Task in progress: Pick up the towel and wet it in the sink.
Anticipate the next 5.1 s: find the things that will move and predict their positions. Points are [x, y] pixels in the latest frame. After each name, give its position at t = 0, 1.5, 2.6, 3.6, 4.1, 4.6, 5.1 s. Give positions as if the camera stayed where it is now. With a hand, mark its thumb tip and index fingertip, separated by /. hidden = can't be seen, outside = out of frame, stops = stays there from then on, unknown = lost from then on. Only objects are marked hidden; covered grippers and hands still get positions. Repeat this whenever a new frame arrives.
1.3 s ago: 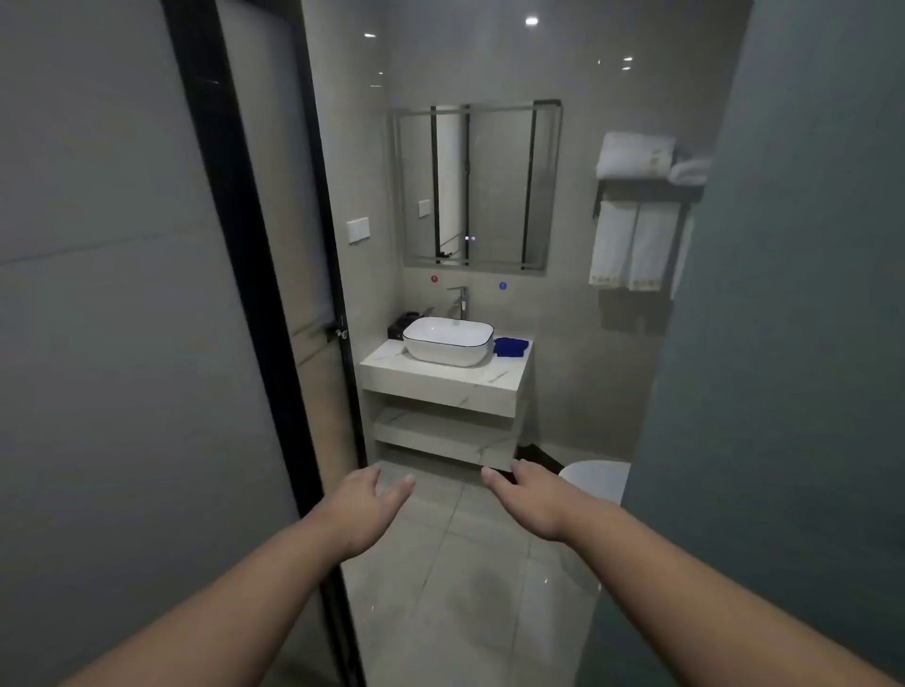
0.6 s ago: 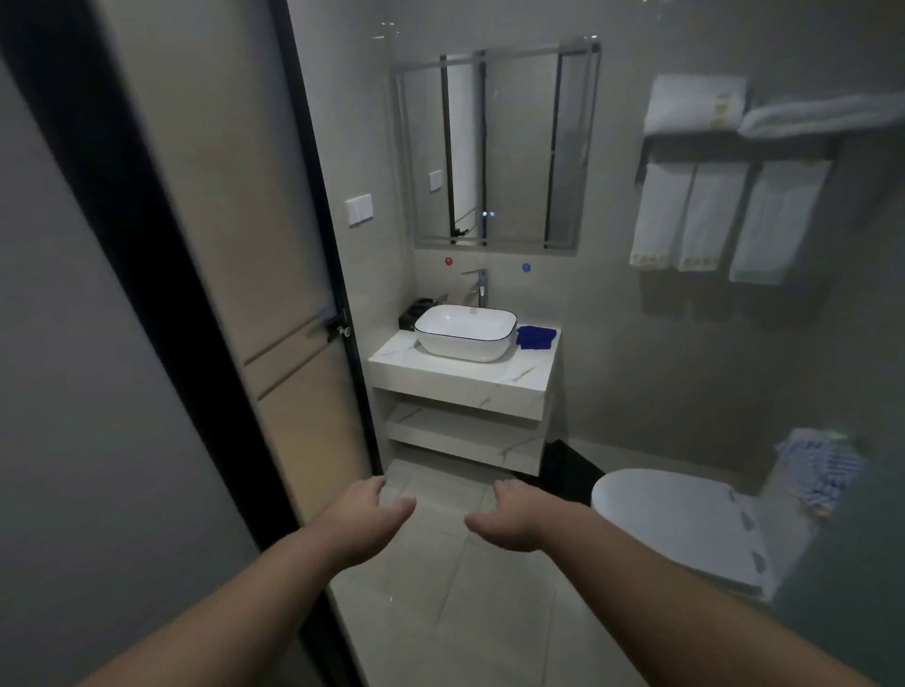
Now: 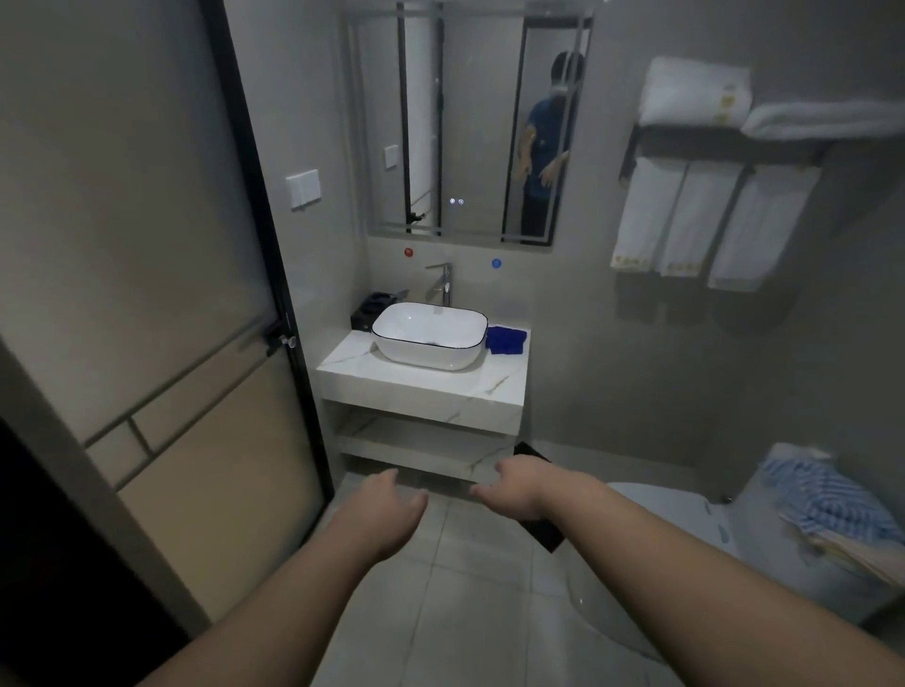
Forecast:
blue towel: [506, 340] [506, 340] [506, 340] [504, 338] [511, 317] [449, 305] [434, 317]
left hand: [422, 488]/[390, 463] [419, 288]/[411, 290] [419, 282]/[414, 282] [441, 301]/[443, 300] [446, 297]/[449, 297] [446, 280]/[444, 289] [421, 294]/[421, 300]
right hand: [473, 484]/[502, 469] [442, 299]/[452, 298] [442, 292]/[448, 295] [491, 337]/[503, 334] [516, 299]/[514, 309] [463, 292]/[456, 291] [453, 323]/[453, 329]

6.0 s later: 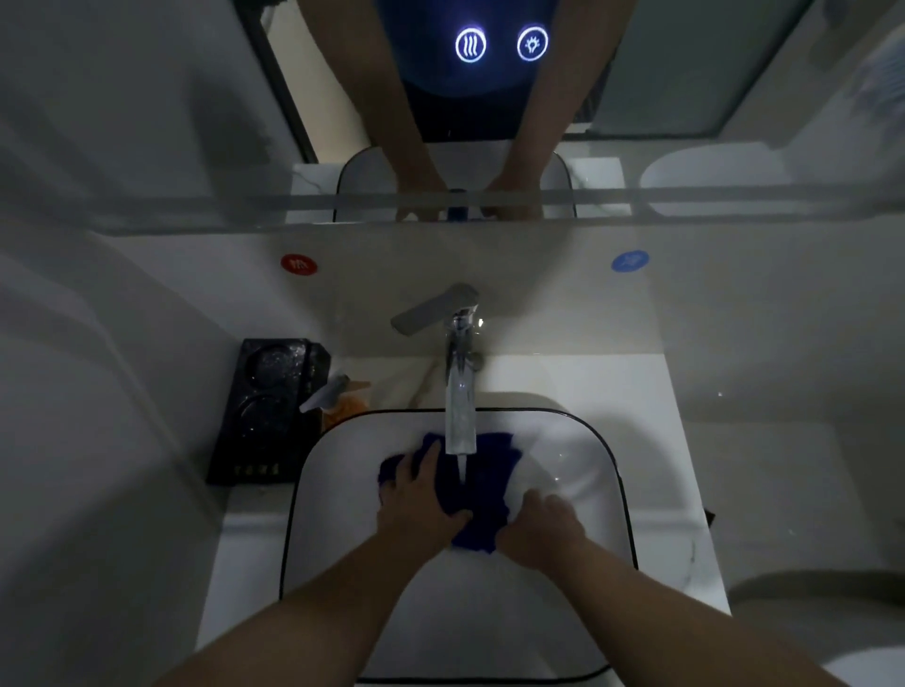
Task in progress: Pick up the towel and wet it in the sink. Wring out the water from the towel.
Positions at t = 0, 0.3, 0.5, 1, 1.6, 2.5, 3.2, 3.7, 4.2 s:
blue towel: [464, 489] [483, 509] [484, 498] [448, 513] [465, 478] [487, 488] [395, 536] [385, 581] [431, 580]
left hand: [469, 513]/[431, 444] [474, 496]/[469, 495] [482, 498]/[481, 487] [439, 497]/[462, 496] [455, 486]/[474, 459] [487, 448]/[467, 442] [395, 496]/[390, 505] [410, 526]/[382, 524] [444, 499]/[421, 501]
right hand: [496, 531]/[527, 507] [500, 495]/[504, 513] [490, 440]/[463, 481] [426, 437]/[430, 454] [463, 439]/[445, 457] [494, 450]/[482, 478] [473, 367]/[453, 338] [422, 515]/[389, 472] [418, 632]/[433, 493]

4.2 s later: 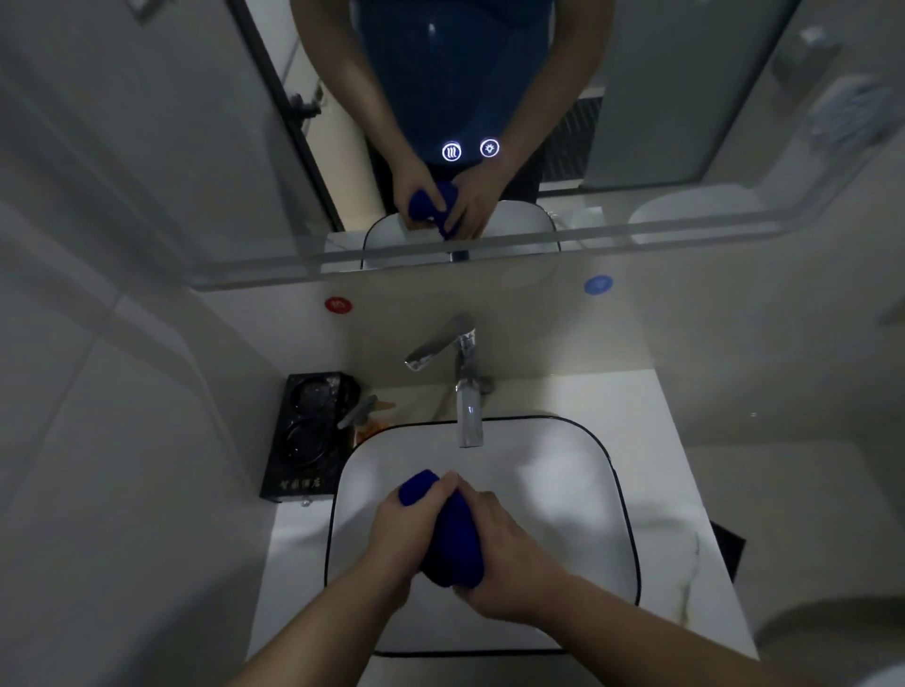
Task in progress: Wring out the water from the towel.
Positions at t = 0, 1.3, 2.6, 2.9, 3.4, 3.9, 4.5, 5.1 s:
blue towel: [448, 533] [477, 534] [461, 576] [470, 584] [484, 540] [458, 528] [485, 546] [457, 557]
left hand: [457, 477]/[439, 486] [474, 551]/[481, 530] [477, 595]/[482, 612] [509, 588]/[496, 593] [478, 538]/[465, 523] [466, 558]/[458, 534] [508, 584]/[464, 464] [484, 530]/[483, 547]
right hand: [441, 591]/[448, 476] [488, 528]/[481, 476] [489, 580]/[441, 519] [499, 580]/[473, 536] [493, 566]/[498, 556] [505, 553]/[483, 468] [472, 494]/[469, 511] [499, 558]/[455, 498]

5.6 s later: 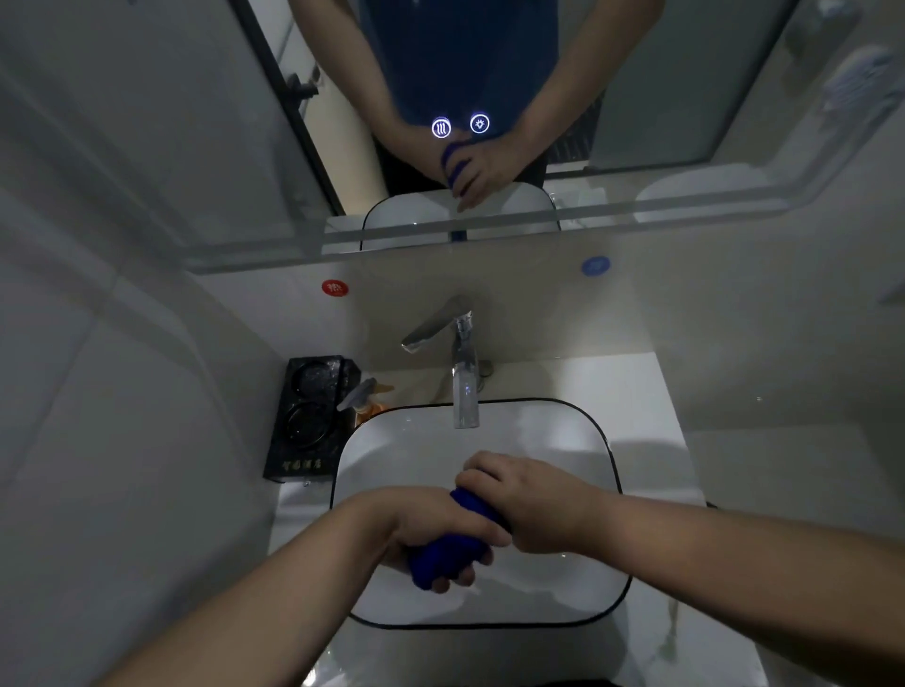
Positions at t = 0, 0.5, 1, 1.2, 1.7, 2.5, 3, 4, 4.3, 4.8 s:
blue towel: [458, 541] [473, 535] [463, 547] [472, 530] [458, 512] [472, 522] [476, 485] [496, 531] [454, 455] [442, 453]
left hand: [507, 543]/[495, 543] [495, 552]/[490, 560] [466, 566]/[460, 579] [464, 540]/[461, 551] [480, 536]/[471, 538] [466, 547]/[466, 540] [449, 464]/[453, 448] [486, 563]/[481, 516] [469, 515]/[455, 469] [443, 453]/[451, 453]
right hand: [491, 521]/[457, 482] [500, 536]/[476, 499] [496, 550]/[469, 516] [492, 540]/[490, 525] [498, 518]/[468, 441] [502, 531]/[482, 504] [483, 513]/[492, 514] [506, 563]/[504, 510] [500, 485]/[493, 485] [480, 445]/[475, 471]

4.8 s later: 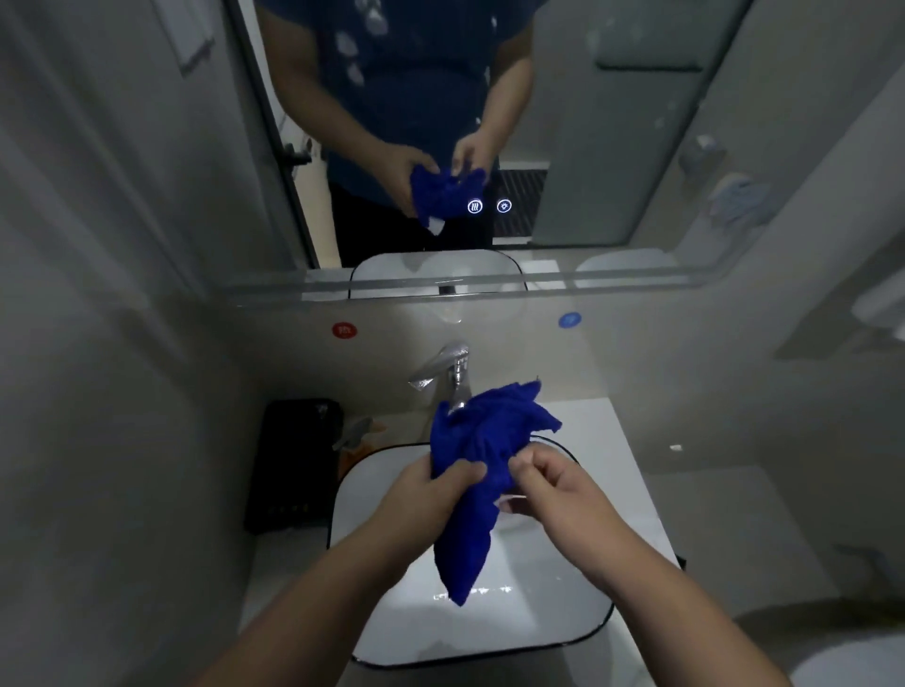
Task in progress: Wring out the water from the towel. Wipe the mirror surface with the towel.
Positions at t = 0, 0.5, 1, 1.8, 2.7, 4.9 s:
blue towel: [478, 467] [484, 437] [523, 411] [611, 435] [496, 361] hidden
left hand: [484, 465]/[485, 468] [451, 377]/[464, 397] [481, 373]/[488, 375] [678, 534]/[594, 373] [456, 290]/[472, 291] unknown
right hand: [512, 459]/[504, 484] [566, 468]/[571, 474] [510, 526]/[567, 388] [653, 403]/[568, 388] [526, 349]/[541, 368] unknown

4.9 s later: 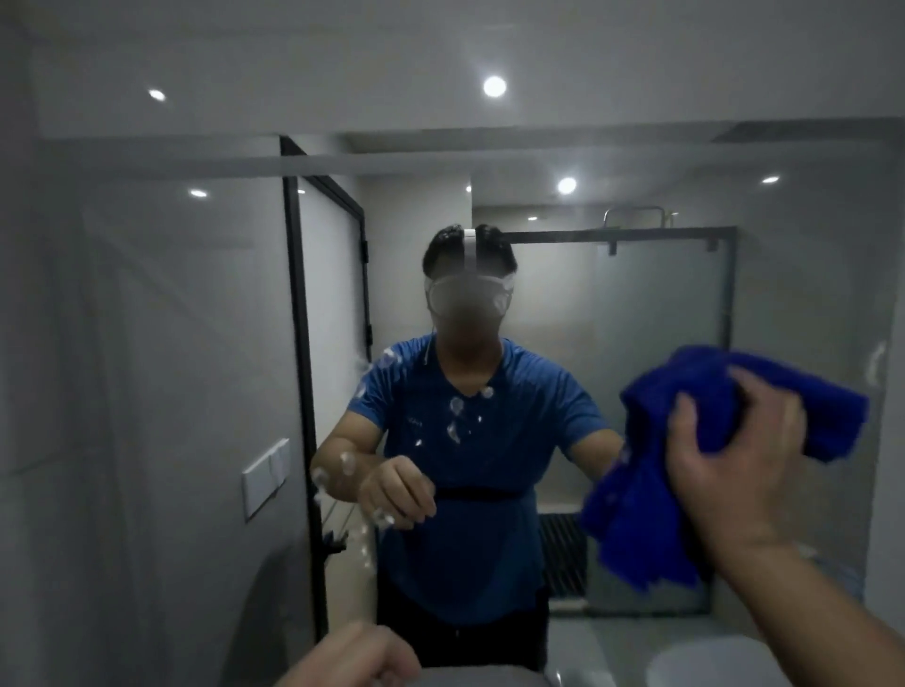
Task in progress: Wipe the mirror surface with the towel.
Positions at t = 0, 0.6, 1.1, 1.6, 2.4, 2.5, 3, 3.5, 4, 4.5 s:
blue towel: hidden [405, 518] [430, 214] [405, 613] [451, 595] [482, 478] [518, 380] [755, 603] [668, 479] [736, 530]

